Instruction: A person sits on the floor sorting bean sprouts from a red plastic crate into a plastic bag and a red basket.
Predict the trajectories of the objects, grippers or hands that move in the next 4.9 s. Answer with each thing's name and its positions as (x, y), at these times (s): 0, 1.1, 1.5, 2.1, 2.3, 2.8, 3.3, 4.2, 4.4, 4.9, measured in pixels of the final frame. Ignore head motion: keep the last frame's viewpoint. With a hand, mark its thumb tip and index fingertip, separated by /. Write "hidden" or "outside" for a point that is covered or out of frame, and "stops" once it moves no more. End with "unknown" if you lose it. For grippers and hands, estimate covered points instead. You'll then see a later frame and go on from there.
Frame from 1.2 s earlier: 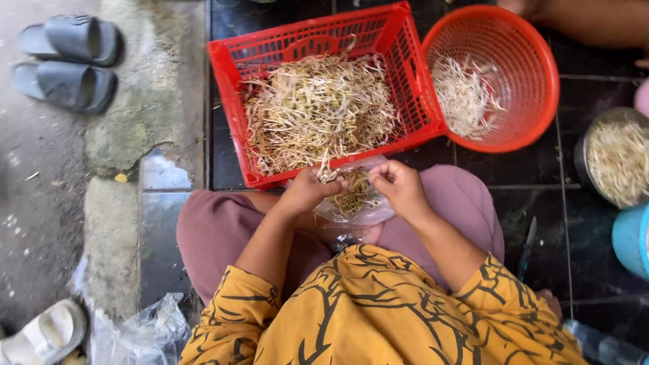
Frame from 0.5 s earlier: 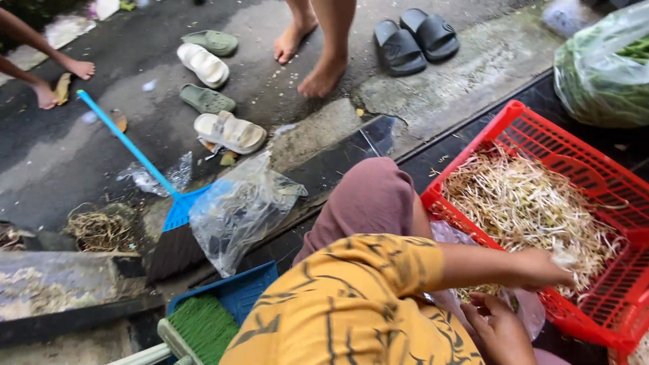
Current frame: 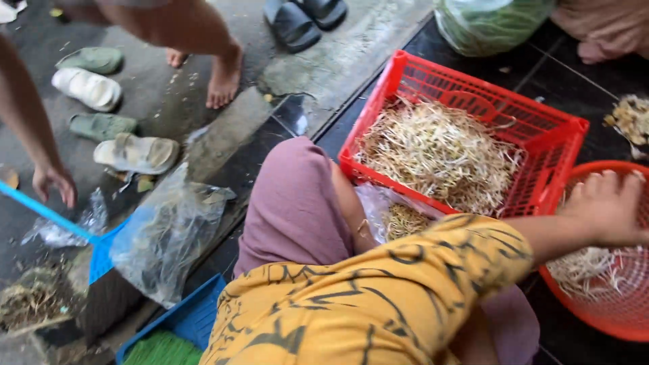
small bunch of white bean sprouts: hidden hidden hidden (457, 96) (443, 84) (434, 116) (429, 172) (436, 200) (441, 204) (444, 199)
left hand: outside/(631, 175) (392, 134)/(384, 136) (434, 119)/(429, 115) (462, 104)/(459, 104) (444, 92)/(443, 89) (435, 116)/(437, 112) (427, 174)/(430, 167) (422, 201)/(430, 192) (430, 199)/(430, 199) (428, 201)/(430, 200)
right hand: (425, 256)/(425, 243) (410, 244)/(410, 238) (411, 242)/(411, 236) (414, 242)/(415, 235) (414, 244)/(414, 237) (420, 231)/(421, 222) (464, 194)/(471, 180) (477, 215)/(475, 213) (456, 214)/(461, 211) (464, 209)/(465, 209)

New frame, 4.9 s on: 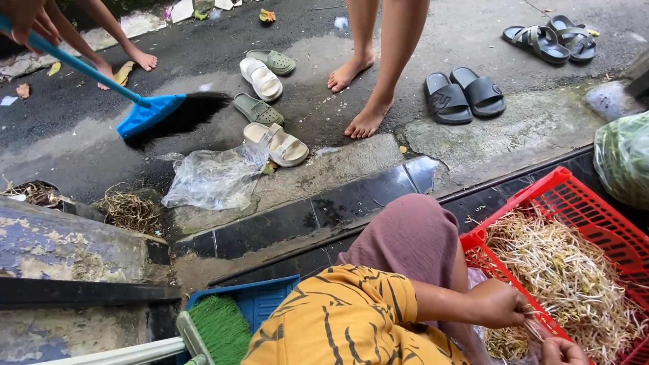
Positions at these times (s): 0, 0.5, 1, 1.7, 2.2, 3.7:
small bunch of white bean sprouts: (531, 323) (520, 322) (514, 330) (514, 343) (510, 338) (516, 323)
left hand: (522, 320)/(522, 319) (512, 325)/(516, 323) (503, 340)/(498, 339) (499, 343)/(496, 342) (497, 347)/(488, 345) (513, 317)/(516, 318)
right hand: (545, 344)/(546, 344) (525, 338)/(521, 333) (530, 341)/(534, 329) (546, 348)/(538, 344) (523, 340)/(525, 342) (535, 355)/(541, 350)

